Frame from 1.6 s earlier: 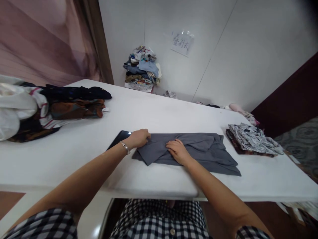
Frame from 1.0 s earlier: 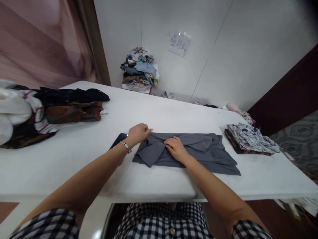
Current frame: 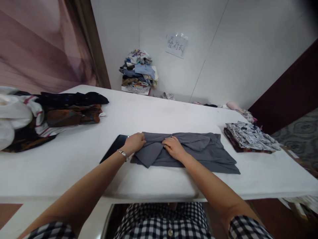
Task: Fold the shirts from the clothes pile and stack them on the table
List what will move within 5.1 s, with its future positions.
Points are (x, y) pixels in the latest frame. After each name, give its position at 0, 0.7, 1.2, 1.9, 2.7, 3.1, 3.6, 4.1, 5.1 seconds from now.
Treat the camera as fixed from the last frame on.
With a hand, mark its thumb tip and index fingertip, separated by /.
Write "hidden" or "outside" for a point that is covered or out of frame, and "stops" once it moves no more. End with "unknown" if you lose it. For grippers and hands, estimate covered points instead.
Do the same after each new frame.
gray shirt: (188, 149) (173, 149) (176, 149) (179, 149) (183, 150) (187, 149) (199, 151) (191, 149) (197, 151)
left hand: (145, 140)/(143, 140) (145, 138)/(146, 140) (150, 133)/(148, 128) (146, 139)/(142, 128) (148, 142)/(145, 141) (156, 133)/(152, 130) (181, 137)/(173, 129) (168, 139)/(162, 132) (182, 142)/(175, 139)
right hand: (165, 145)/(160, 145) (200, 136)/(197, 132) (207, 133)/(205, 134) (204, 143)/(201, 144) (193, 152)/(191, 144) (192, 151)/(188, 143) (208, 153)/(206, 144) (193, 163)/(192, 150) (217, 151)/(212, 148)

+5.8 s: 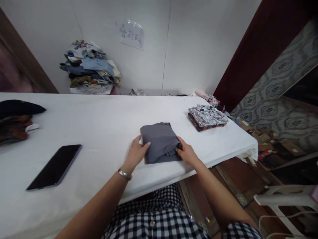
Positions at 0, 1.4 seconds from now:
right hand: (177, 150)/(178, 137) (171, 133)/(171, 135)

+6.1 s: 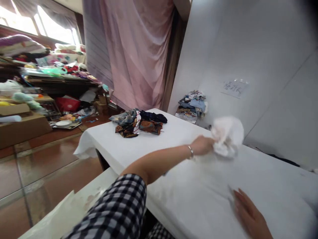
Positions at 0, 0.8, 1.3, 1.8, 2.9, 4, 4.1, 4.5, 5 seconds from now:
white shirt: (227, 136) (236, 190) (231, 194) (258, 216) (231, 195) (249, 162) (245, 166) (239, 179) (237, 174)
left hand: (211, 145)/(215, 146) (200, 149)/(202, 152) (212, 192)/(212, 186) (190, 176)/(195, 172) (204, 183)/(210, 172) unknown
right hand: (236, 202)/(237, 188) (296, 219)/(292, 212) (261, 198)/(262, 195) outside (238, 183)/(237, 181) outside outside outside outside

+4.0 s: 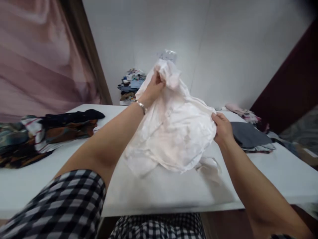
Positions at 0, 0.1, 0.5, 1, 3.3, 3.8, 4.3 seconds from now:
white shirt: (171, 126) (173, 130) (172, 142) (169, 139) (169, 143) (167, 143) (166, 148)
right hand: (210, 115)/(212, 117) (212, 123)/(215, 123) (217, 165)/(215, 157) (231, 166)/(228, 162) (238, 161)/(235, 157) (224, 162)/(222, 165) (218, 166)/(217, 165)

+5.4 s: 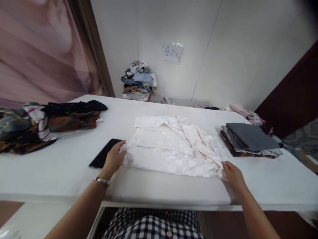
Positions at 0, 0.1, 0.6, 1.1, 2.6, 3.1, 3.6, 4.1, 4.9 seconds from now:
white shirt: (171, 147) (174, 148) (175, 147) (171, 144) (168, 146) (166, 155) (168, 154) stops
left hand: (126, 149)/(125, 142) (124, 146)/(123, 137) (136, 153)/(135, 145) unknown

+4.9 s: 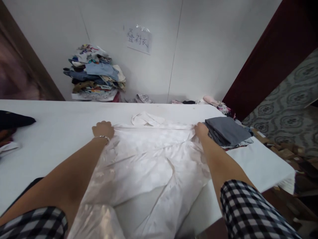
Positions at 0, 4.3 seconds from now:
white shirt: (149, 169) (150, 159)
left hand: (114, 128)/(112, 127) (82, 179)/(76, 182)
right hand: (195, 127)/(196, 127) (227, 168)/(223, 167)

